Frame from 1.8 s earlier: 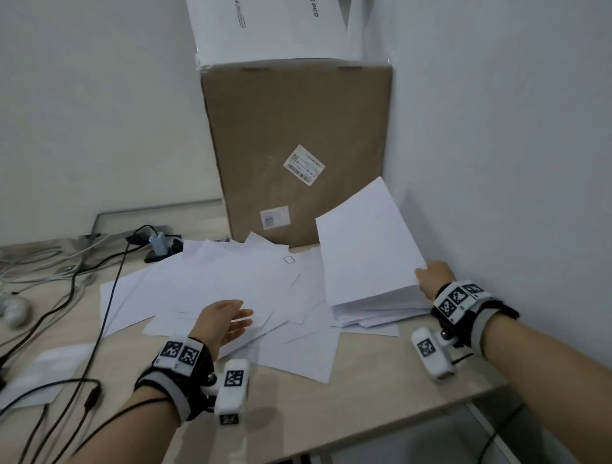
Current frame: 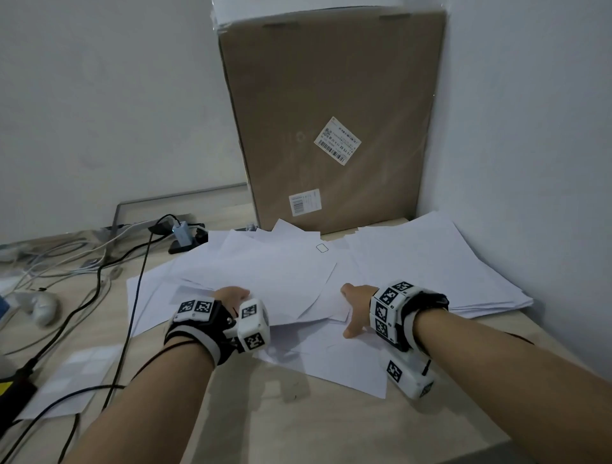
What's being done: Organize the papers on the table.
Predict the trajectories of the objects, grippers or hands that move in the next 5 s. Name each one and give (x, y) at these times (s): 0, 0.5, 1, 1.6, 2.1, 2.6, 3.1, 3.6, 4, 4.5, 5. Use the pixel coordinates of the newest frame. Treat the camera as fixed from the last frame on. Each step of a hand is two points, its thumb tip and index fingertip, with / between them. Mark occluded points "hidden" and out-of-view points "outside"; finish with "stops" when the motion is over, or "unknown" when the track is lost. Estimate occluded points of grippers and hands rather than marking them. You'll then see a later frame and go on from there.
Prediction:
bunch of white sheets, one with a small rectangle mark: (268, 273) (246, 251) (237, 253) (282, 306) (297, 290) (293, 300) (284, 334) (284, 329) (271, 269) (248, 227) (242, 227)
left hand: (250, 293)/(248, 300) (217, 281)/(221, 295) (200, 292)/(214, 292) (215, 334)/(239, 339) (194, 348)/(205, 357) (203, 353)/(200, 367) (197, 305)/(206, 320) (212, 340)/(209, 334) (201, 287)/(198, 278) (188, 225)/(197, 215) (173, 209)/(182, 200)
right hand: (343, 334)/(348, 297) (343, 336)/(349, 297) (344, 256)/(343, 259) (390, 294)/(385, 296) (433, 242)/(428, 234) (413, 212)/(415, 214) (354, 263)/(352, 270) (328, 276)/(336, 257) (325, 260)/(327, 261) (293, 221)/(320, 232) (287, 185)/(295, 184)

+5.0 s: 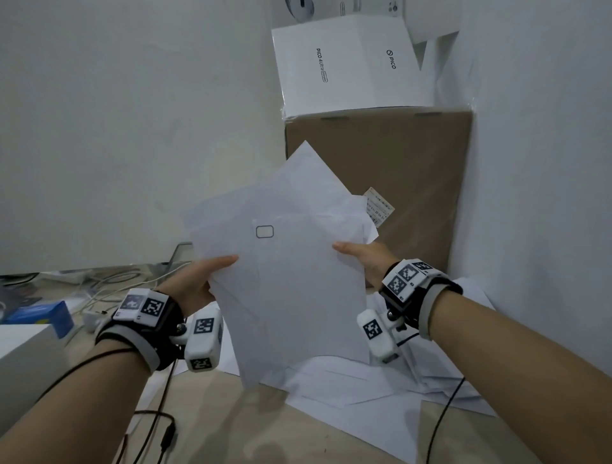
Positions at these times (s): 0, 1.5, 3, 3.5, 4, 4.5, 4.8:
bunch of white sheets, one with a small rectangle mark: (292, 277) (304, 350) (313, 377) (298, 371) (300, 362) (294, 270) (293, 287)
left hand: (238, 257)/(245, 250) (245, 329)/(260, 341) (262, 383)/(267, 387) (250, 346)/(264, 362) (254, 347)/(258, 337) (245, 305)/(253, 295) (254, 301)/(255, 295)
right hand: (332, 245)/(338, 244) (350, 324)/(351, 316) (383, 204)/(379, 217) (313, 363)/(298, 353) (345, 362)/(344, 353) (342, 286)/(351, 274) (332, 287)/(332, 281)

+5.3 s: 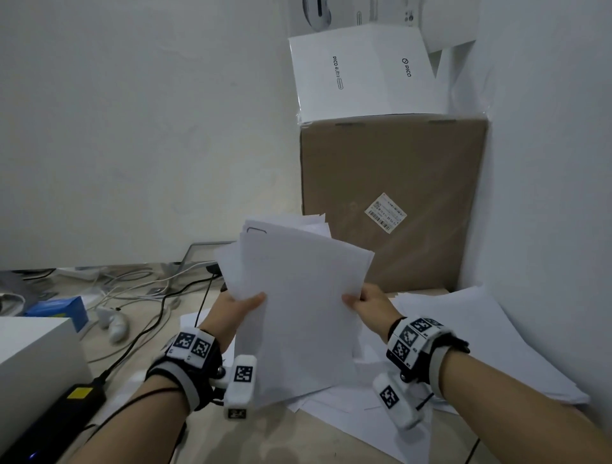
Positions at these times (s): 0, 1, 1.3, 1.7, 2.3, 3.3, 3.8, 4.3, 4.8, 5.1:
bunch of white sheets, one with a small rectangle mark: (301, 311) (291, 274) (290, 294) (291, 262) (286, 285) (333, 382) (331, 372) (302, 321) (315, 336) (316, 353)
left hand: (264, 295)/(264, 288) (250, 261)/(249, 252) (260, 276)/(254, 265) (252, 259)/(248, 249) (242, 280)/(246, 280) (271, 349)/(278, 361) (300, 391)/(295, 396) (258, 340)/(257, 329) (279, 361)/(287, 361) (281, 374)/(278, 381)
right hand: (344, 294)/(336, 287) (334, 245)/(334, 242) (323, 271)/(324, 265) (331, 237)/(329, 232) (373, 283)/(369, 285) (359, 265)/(349, 268) (313, 406)/(328, 420) (389, 335)/(396, 338) (408, 310)/(404, 317) (453, 280)/(454, 289)

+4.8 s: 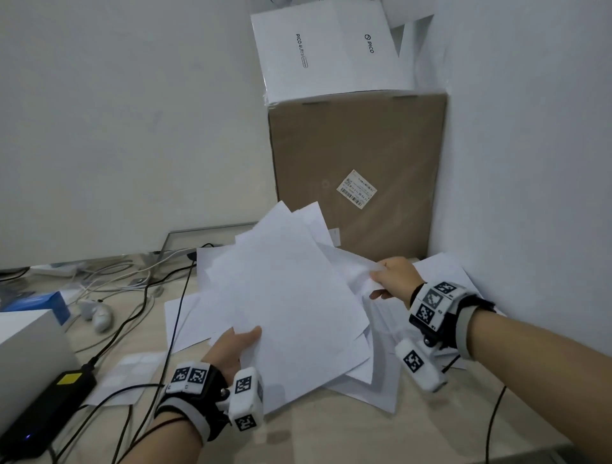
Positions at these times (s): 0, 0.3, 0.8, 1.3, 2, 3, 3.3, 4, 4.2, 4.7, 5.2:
bunch of white sheets, one with a small rectangle mark: (292, 306) (297, 323) (314, 323) (307, 305) (307, 279) (301, 284) (324, 297) (428, 283) (448, 293) (455, 312) (433, 307)
left hand: (260, 331)/(268, 331) (264, 345)/(262, 351) (271, 326)/(284, 343) (276, 342)/(277, 333) (283, 239)/(276, 226) (259, 214)/(258, 214) (294, 290)/(293, 294) (380, 309)/(379, 306) (396, 331)/(396, 318) (386, 319)/(371, 317) (237, 355)/(219, 344)
right hand: (376, 275)/(372, 281) (414, 245)/(416, 253) (365, 309)/(360, 309) (356, 314)/(373, 290) (329, 242)/(333, 230) (352, 186)/(358, 216) (373, 176)/(361, 203) (474, 311)/(464, 305) (488, 319)/(476, 315) (481, 320)/(473, 304) (369, 343)/(360, 335)

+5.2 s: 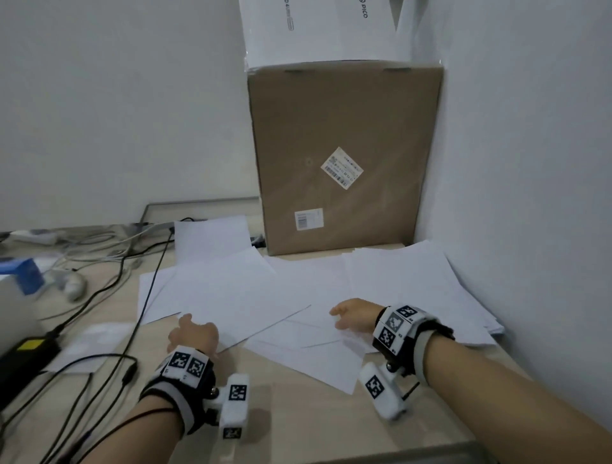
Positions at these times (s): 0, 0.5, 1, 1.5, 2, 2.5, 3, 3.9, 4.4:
bunch of blank white sheets: (244, 297) (246, 295) (238, 296) (268, 253) (247, 229) (260, 214) (276, 297) (254, 303) (229, 285)
single white sheet: (212, 239) (212, 239) (210, 256) (260, 181) (189, 166) (197, 153) (203, 204) stops
left hand: (205, 329)/(188, 318) (227, 317)/(221, 317) (235, 317)/(235, 319) (230, 253)/(231, 245) (210, 237)/(206, 236) (221, 238)/(228, 237) (241, 335)/(234, 346) (249, 324)/(251, 337) (206, 307)/(205, 304)
right hand: (338, 325)/(331, 316) (331, 344)/(322, 314) (305, 363)/(297, 331) (310, 323)/(317, 313) (316, 253)/(306, 262) (329, 250)/(325, 241) (379, 302)/(371, 292) (268, 343)/(267, 355) (271, 253)/(271, 256)

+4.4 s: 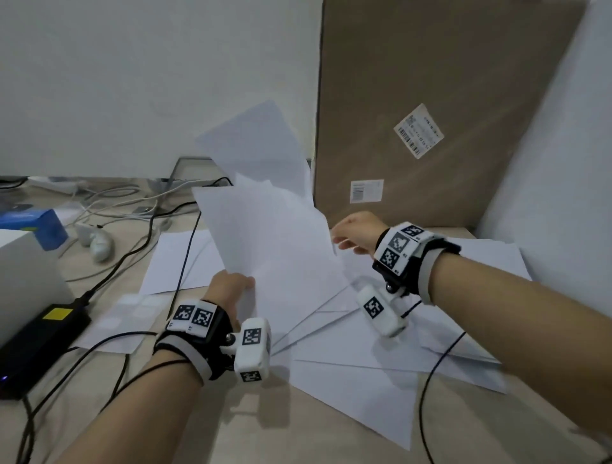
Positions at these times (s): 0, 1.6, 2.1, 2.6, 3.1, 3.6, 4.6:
bunch of blank white sheets: (277, 263) (248, 240) (260, 275) (292, 326) (304, 277) (344, 265) (345, 232)
single white sheet: (258, 153) (236, 144) (251, 215) (310, 320) (338, 315) hidden hidden
left hand: (251, 286)/(248, 281) (243, 262)/(245, 258) (229, 263)/(233, 273) (249, 315)/(258, 328) (254, 315)/(256, 302) (301, 252)/(294, 228) (311, 228)/(299, 218)
right hand: (334, 231)/(332, 234) (284, 160)/(283, 161) (313, 211)/(298, 209) (380, 288)/(351, 297) (371, 291)/(376, 283) (389, 264)/(383, 241) (397, 288)/(394, 261)

